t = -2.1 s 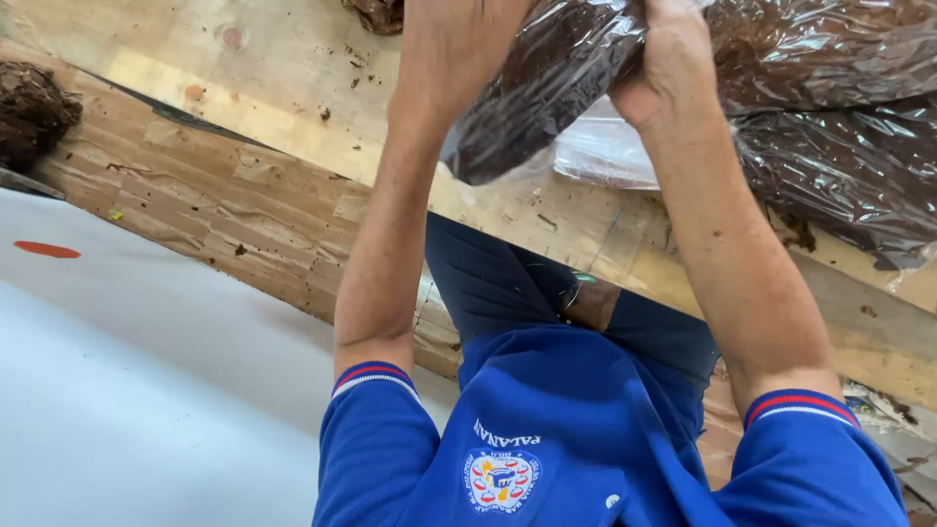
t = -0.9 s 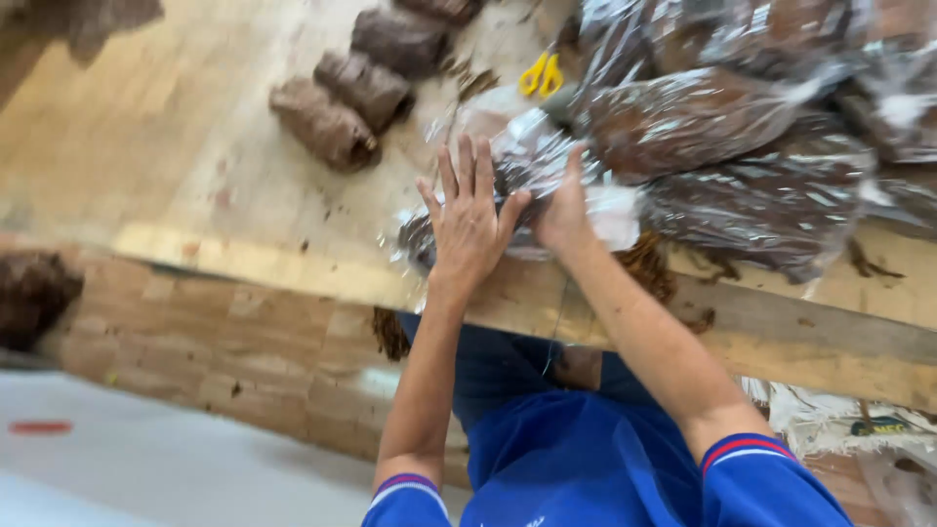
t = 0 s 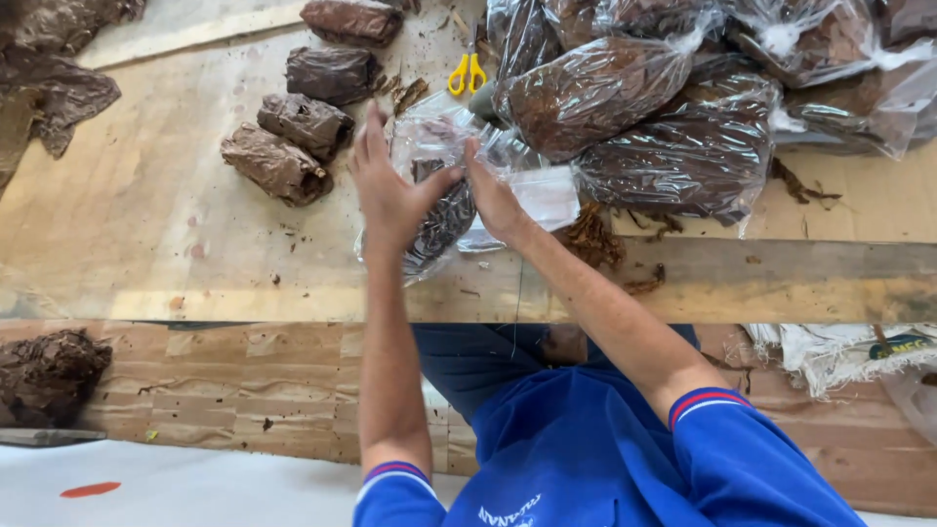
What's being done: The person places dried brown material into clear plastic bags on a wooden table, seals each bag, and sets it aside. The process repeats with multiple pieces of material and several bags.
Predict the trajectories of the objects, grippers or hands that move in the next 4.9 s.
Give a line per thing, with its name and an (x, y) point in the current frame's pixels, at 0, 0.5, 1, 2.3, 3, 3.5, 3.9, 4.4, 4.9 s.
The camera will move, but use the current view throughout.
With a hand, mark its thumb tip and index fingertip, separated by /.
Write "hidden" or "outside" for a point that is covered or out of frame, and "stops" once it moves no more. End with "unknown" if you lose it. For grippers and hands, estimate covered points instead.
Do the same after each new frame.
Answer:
clear plastic bag filled with dark dried leaves: (439, 212) (430, 248) (443, 244) (443, 189) (417, 186) (412, 186) (410, 181) (408, 182) (421, 186)
left hand: (467, 180)/(391, 119) (479, 157)/(479, 149) (375, 106)/(378, 107) (435, 151)/(438, 143) (429, 179)/(416, 170) (424, 180)/(418, 172) (421, 175)/(421, 172) (413, 175)/(412, 171) (430, 186)/(418, 162)
right hand: (474, 139)/(447, 145) (448, 230)/(415, 171) (429, 195)/(437, 209) (467, 172)/(448, 160) (418, 157)/(420, 159) (415, 162)/(415, 158) (418, 167)/(415, 159) (418, 169)/(417, 167) (425, 165)/(425, 176)

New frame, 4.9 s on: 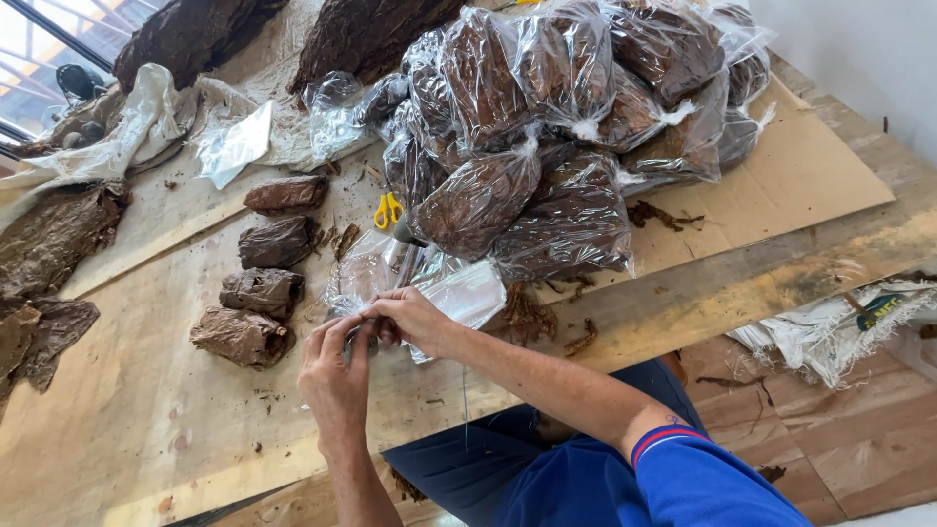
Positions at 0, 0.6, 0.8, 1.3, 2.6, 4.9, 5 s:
clear plastic bag: (366, 272) (366, 272) (366, 272) (366, 272) (366, 272) (366, 315) (369, 306)
left hand: (370, 332)/(354, 316) (346, 315)/(336, 315) (341, 315)/(332, 318) (400, 359)/(336, 308) (390, 358)/(362, 340) (378, 370)/(371, 361) (379, 370)/(374, 360)
right hand: (363, 315)/(365, 325) (353, 328)/(336, 314) (356, 336)/(340, 320) (368, 315)/(364, 304) (399, 362)/(361, 335) unknown

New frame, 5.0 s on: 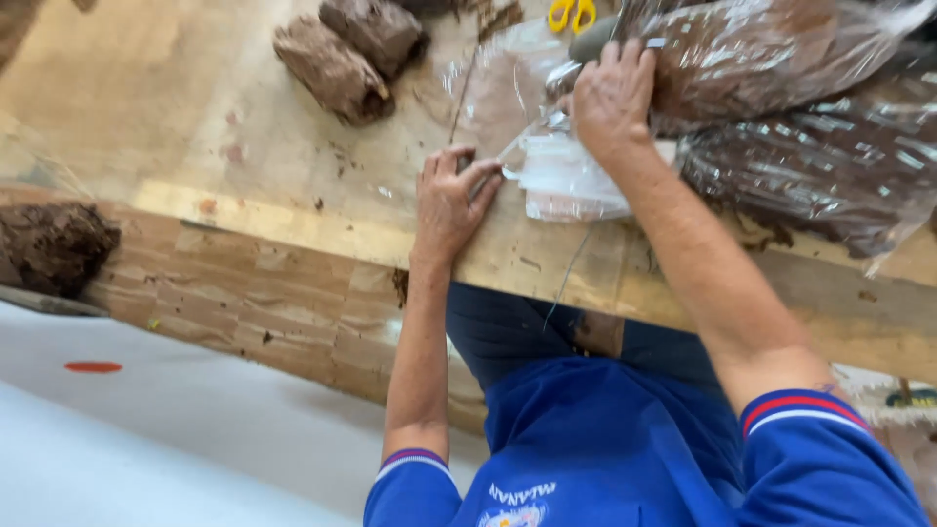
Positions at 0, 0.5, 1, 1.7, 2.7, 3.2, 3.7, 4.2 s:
clear plastic bag: (501, 102) (498, 109) (502, 161) (506, 150) (452, 152) (492, 124) (500, 104) (540, 93)
left hand: (499, 179)/(497, 164) (477, 164)/(412, 116) (482, 156)/(473, 153) (437, 138)/(430, 140) (565, 139)/(554, 132) (550, 105)/(541, 93) (520, 86)/(532, 95) (551, 89)/(547, 88)
right hand: (560, 97)/(594, 84) (500, 82)/(502, 72) (540, 160)/(528, 123) (589, 75)/(592, 90) (554, 123)/(559, 124) (591, 85)/(583, 105) (561, 120)/(559, 109) (590, 117)/(575, 73)

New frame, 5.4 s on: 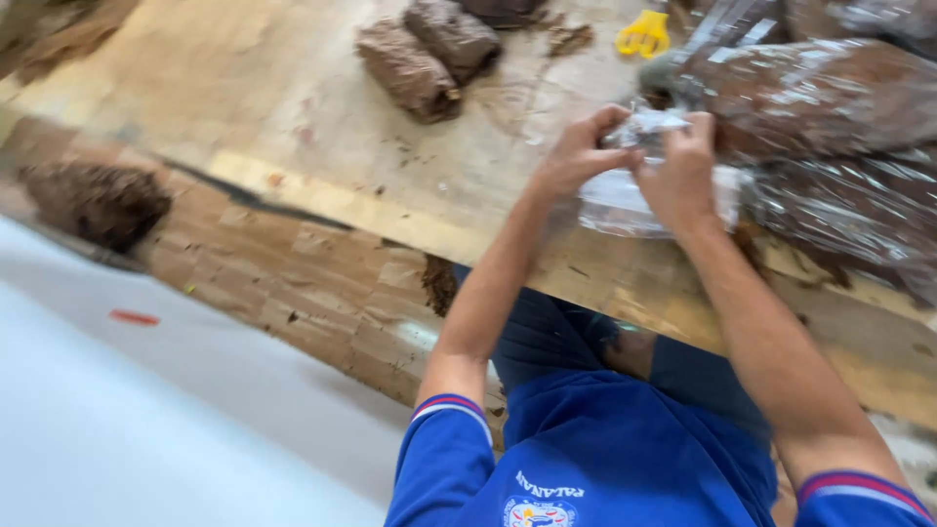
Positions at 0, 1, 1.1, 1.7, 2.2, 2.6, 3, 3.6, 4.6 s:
clear plastic bag: (638, 135) (611, 121) (611, 131) (604, 104) (604, 109) (591, 131) stops
light brown roll of dried leaves: (408, 70) (408, 70) (408, 70) (421, 42) (417, 47) stops
left hand: (639, 150)/(635, 125) (614, 112)/(618, 109) (608, 107)/(610, 107) (487, 76)/(446, 30) (462, 91)/(442, 52) stops
right hand: (632, 151)/(646, 130) (650, 150)/(625, 117) (646, 149)/(614, 117) (635, 136)/(629, 98) (634, 136)/(628, 110) (624, 152)/(620, 144) stops

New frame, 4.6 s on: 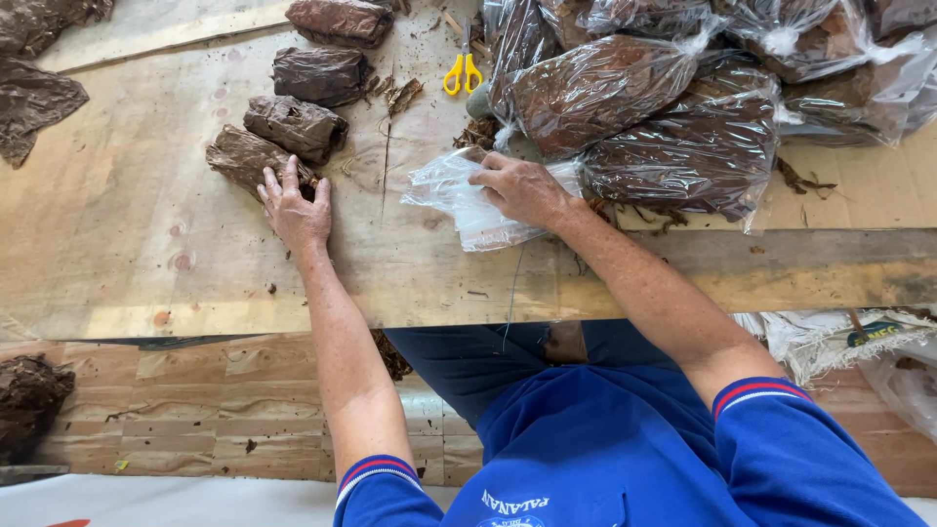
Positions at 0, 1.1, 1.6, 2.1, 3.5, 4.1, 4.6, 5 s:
clear plastic bag: (444, 183) (444, 183) (443, 183) (451, 154) (467, 151) (445, 163) (413, 163) (452, 154)
light brown roll of dried leaves: (259, 162) (260, 163) (260, 164) (270, 208) (472, 261) (439, 253) (436, 206) (469, 191)
left hand: (326, 183)/(293, 157) (326, 184)/(293, 157) (326, 180)/(293, 155) (315, 248)/(296, 217) (467, 237)/(453, 190) (425, 217)/(410, 194) (401, 185)/(388, 194) (427, 200)/(428, 193)
right hand: (483, 192)/(479, 186) (483, 193)/(480, 188) (482, 191)/(473, 185) (483, 167)/(472, 149) (480, 191)/(467, 157) (475, 187)/(459, 186) (453, 213)/(471, 179) (473, 186)/(472, 164)

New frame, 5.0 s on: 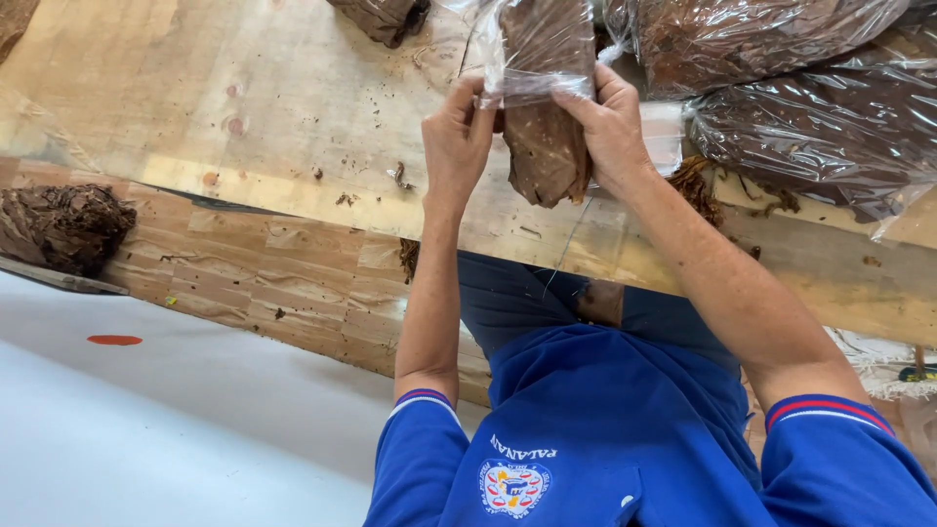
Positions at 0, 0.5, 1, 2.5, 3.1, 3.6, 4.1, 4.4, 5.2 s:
clear plastic bag: (539, 47) (568, 61) (513, 34) (533, 16) (532, 27) (549, 20) (532, 27) (511, 17) outside
light brown roll of dried leaves: (548, 95) (568, 80) (515, 56) (533, 21) (532, 24) (549, 20) (532, 27) (499, 18) (490, 4)
left hand: (497, 97)/(499, 91) (554, 149)/(524, 130) (491, 106)/(455, 91) (527, 46)/(501, 15) (506, 44)/(504, 33) (503, 38)/outside (459, 17)/outside (428, 15)/outside (405, 17)/outside
right hand: (553, 92)/(558, 65) (570, 69)/(579, 64) (553, 95)/(564, 106) (521, 93)/(555, 119) (542, 53)/(557, 3) outside/(651, 2) outside outside (591, 8)/outside

